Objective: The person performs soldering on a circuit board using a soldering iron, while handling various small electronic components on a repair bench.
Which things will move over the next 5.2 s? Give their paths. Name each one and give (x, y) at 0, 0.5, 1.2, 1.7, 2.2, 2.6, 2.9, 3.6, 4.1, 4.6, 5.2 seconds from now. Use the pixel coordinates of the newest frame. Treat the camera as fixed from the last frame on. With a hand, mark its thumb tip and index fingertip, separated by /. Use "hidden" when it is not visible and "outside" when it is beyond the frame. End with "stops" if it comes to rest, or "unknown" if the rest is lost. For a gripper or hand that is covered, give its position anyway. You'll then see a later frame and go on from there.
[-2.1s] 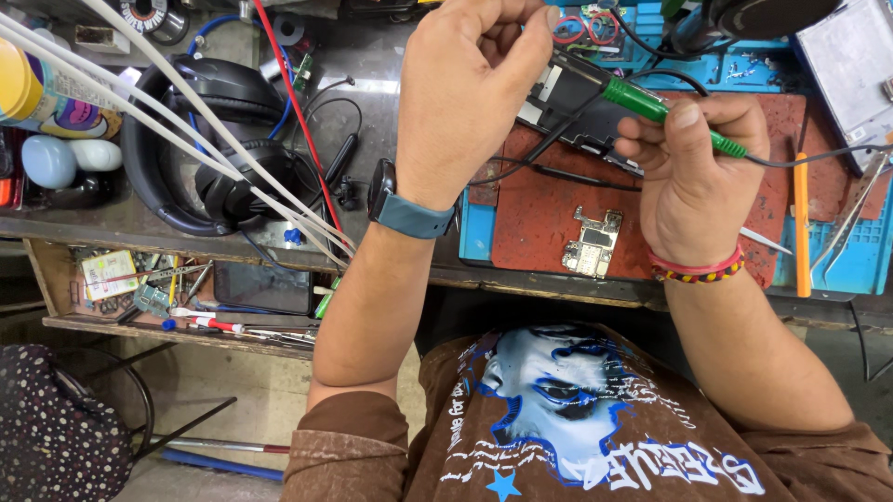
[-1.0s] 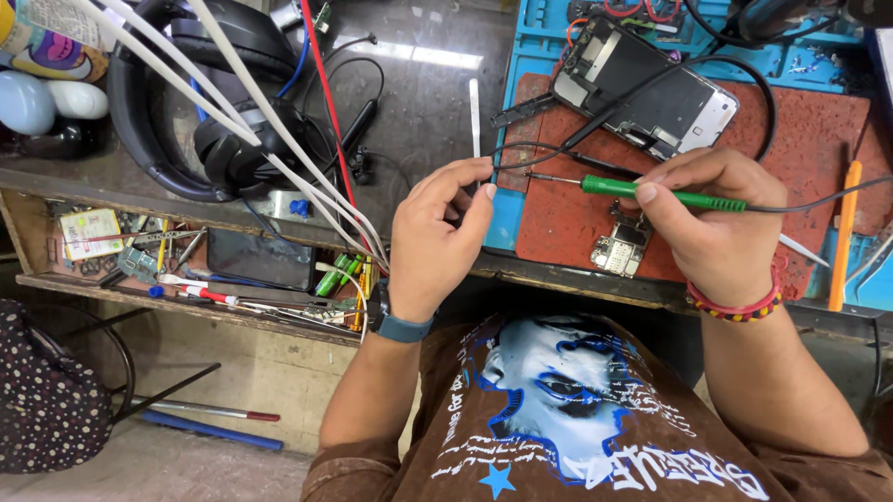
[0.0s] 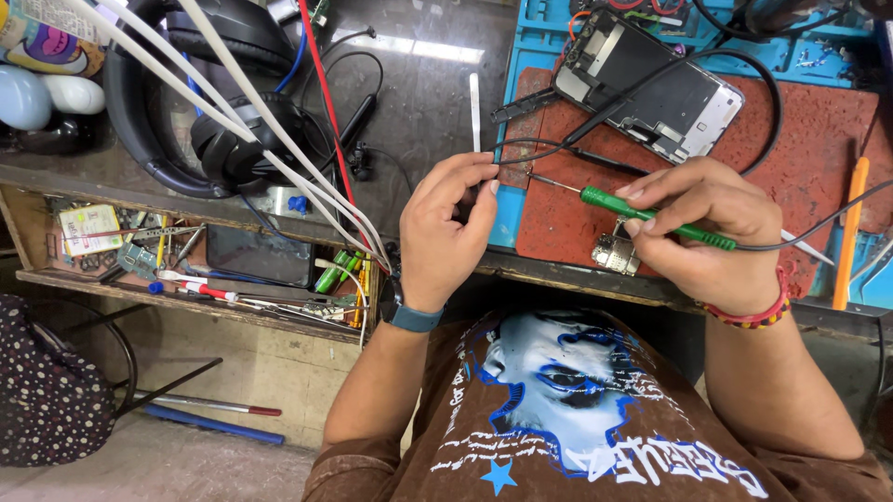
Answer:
green-handled soldering iron: (632, 211) (638, 194) (683, 197) (642, 201) (631, 192) (629, 192) (632, 191) (773, 270) (763, 269) (781, 304) (753, 307)
left hand: (489, 186)/(491, 169) (490, 184)/(492, 170) (490, 189)/(491, 172) (491, 182)/(493, 162) (490, 182)/(492, 161) (490, 184)/(492, 163) (490, 184)/(491, 163) (525, 223)/(535, 203) (582, 248)/(589, 211) (627, 281)/(631, 219) (626, 271)/(625, 232)
right hand: (631, 226)/(653, 230) (647, 191)/(672, 199) (710, 190)/(727, 193) (647, 214)/(666, 207) (628, 203)/(645, 199) (629, 203)/(646, 199) (630, 202)/(647, 199) (794, 279)/(793, 268) (749, 278)/(783, 271) (776, 306)/(792, 302) (717, 309)/(752, 301)

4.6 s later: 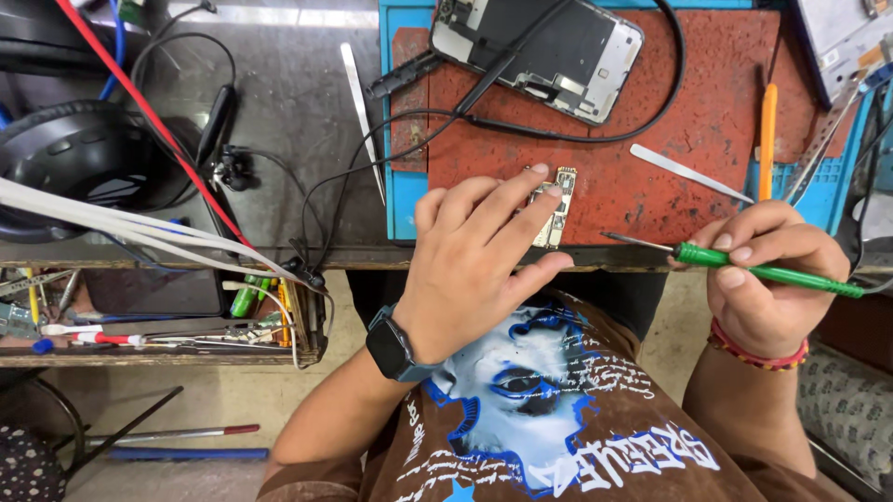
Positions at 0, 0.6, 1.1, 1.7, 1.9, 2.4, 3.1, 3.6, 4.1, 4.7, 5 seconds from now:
green-handled soldering iron: (733, 264) (702, 269) (693, 269) (694, 274) (692, 273) (681, 272) (676, 271) (677, 272) (674, 271) (673, 272) (681, 274)
left hand: (560, 264)/(553, 195) (559, 252)/(552, 208) (557, 250)/(552, 210) (549, 250)/(553, 208) stops
right hand: (726, 267)/(744, 259) (666, 274)/(701, 263) (662, 275)/(694, 262) (662, 281)/(696, 267) (659, 280)/(689, 267) (651, 283)/(680, 269) (647, 282)/(674, 268) (647, 282)/(674, 269) (645, 280)/(674, 266) (644, 280)/(670, 266) (654, 282)/(681, 267)

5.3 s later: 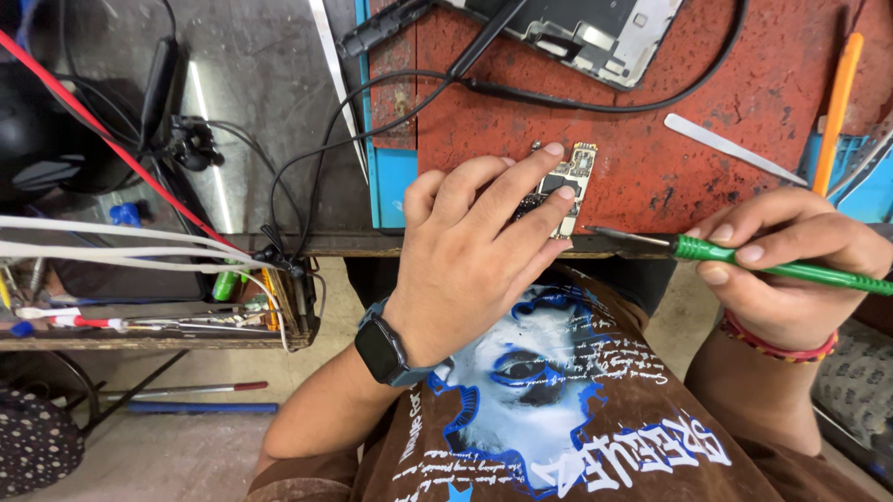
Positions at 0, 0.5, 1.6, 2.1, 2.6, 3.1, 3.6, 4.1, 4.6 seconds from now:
green-handled soldering iron: (744, 258) (776, 236) outside (846, 216) (581, 138) (570, 138) (577, 148) stops
small phone circuit board: (560, 190) (568, 206) (566, 214) (562, 223) (553, 266) stops
left hand: (559, 247)/(564, 198) (554, 246)/(556, 205) (552, 230)/(553, 194) (563, 230)/(561, 167) (558, 278)/(569, 237) (550, 276)/(562, 237) stops
right hand: (705, 262)/(750, 254) (743, 236)/(783, 233) outside (829, 216)/outside (569, 156)/(588, 135) (557, 153)/(575, 140) (568, 157)/(586, 148) stops

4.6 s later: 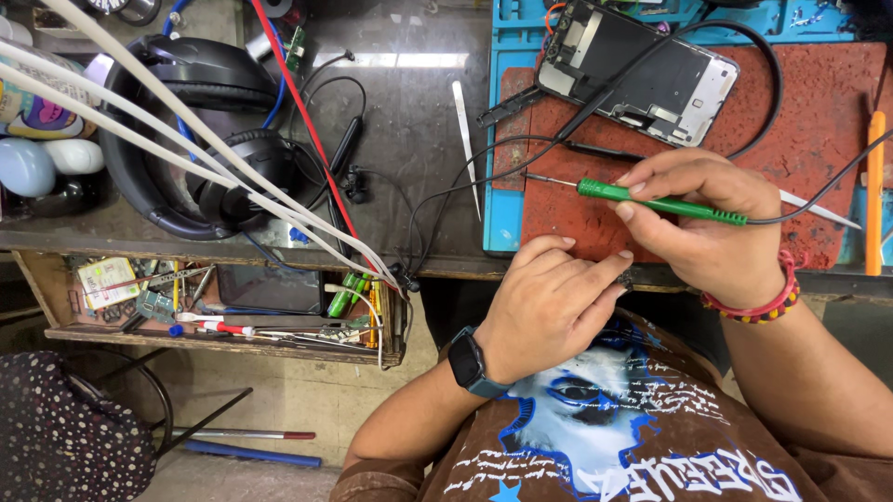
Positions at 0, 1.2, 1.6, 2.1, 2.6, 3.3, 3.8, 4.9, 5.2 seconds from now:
green-handled soldering iron: (635, 197) (635, 200) (639, 200) (639, 195) (632, 202) (653, 197) (687, 196) (752, 263) (744, 259)
small phone circuit board: (619, 279) (620, 280) (620, 281) (622, 280) (622, 278) (623, 277) (623, 277) (596, 238) (599, 241)
left hand: (619, 293)/(629, 259) (619, 294)/(629, 259) (618, 293)/(628, 259) (619, 293)/(629, 257) (619, 293)/(629, 258) (619, 291)/(629, 256) (621, 290)/(630, 256) (617, 277)/(601, 185) (617, 276)/(605, 200)
right hand: (625, 206)/(640, 199) (624, 208)/(639, 202) (629, 206)/(645, 201) (627, 199)/(647, 194) (619, 212)/(637, 204) (649, 204)/(667, 201) (709, 195)/(711, 199) (739, 264)/(769, 254) (718, 262)/(755, 254)

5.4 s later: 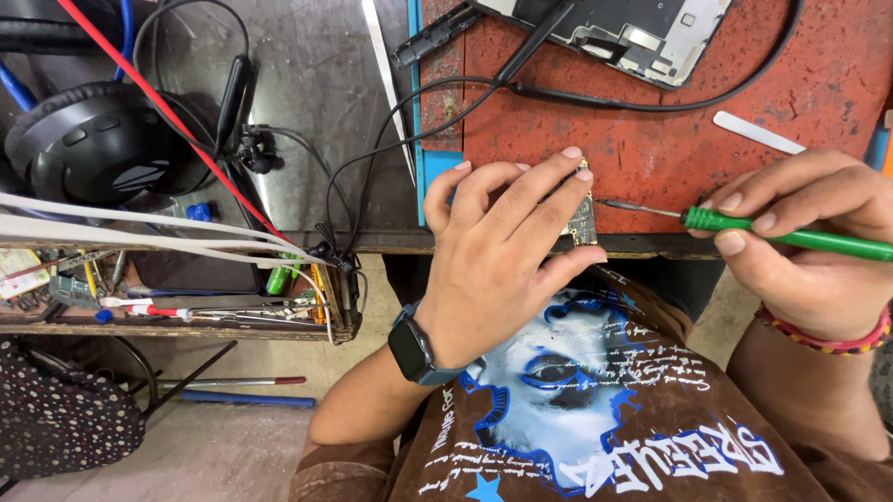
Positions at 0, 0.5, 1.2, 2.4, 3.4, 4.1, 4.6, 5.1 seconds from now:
green-handled soldering iron: (760, 229) (764, 236) (804, 199) (762, 230) (759, 226) stops
right hand: (727, 229)/(775, 223) (731, 238)/(776, 237) (830, 174)/(819, 208) (734, 232)/(779, 224) (734, 227)/(777, 218) stops

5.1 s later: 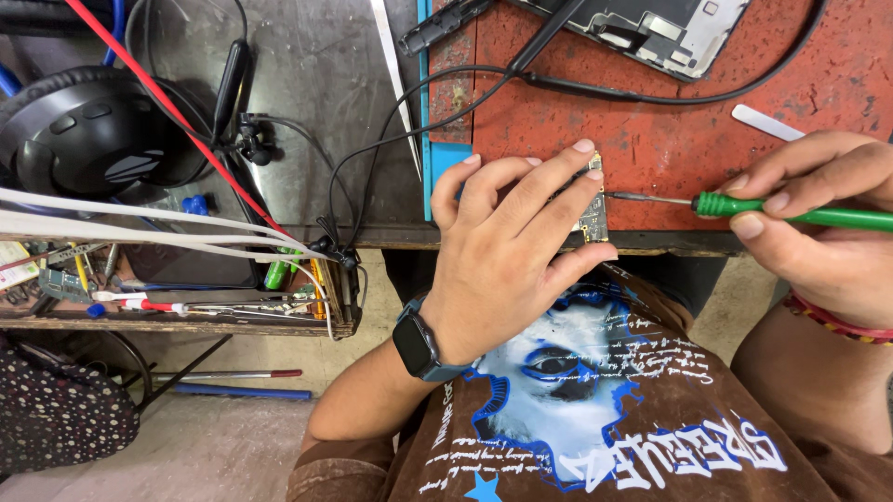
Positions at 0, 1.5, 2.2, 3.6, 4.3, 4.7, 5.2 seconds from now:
green-handled soldering iron: (770, 211) (766, 212) (768, 211) (769, 215) (823, 199) (704, 165) (622, 141)
right hand: (744, 212)/(785, 204) (741, 214)/(785, 202) (744, 213)/(786, 199) (743, 217)/(783, 202) (804, 198)/(846, 190) (684, 168)/(718, 146) (618, 152)/(639, 131)

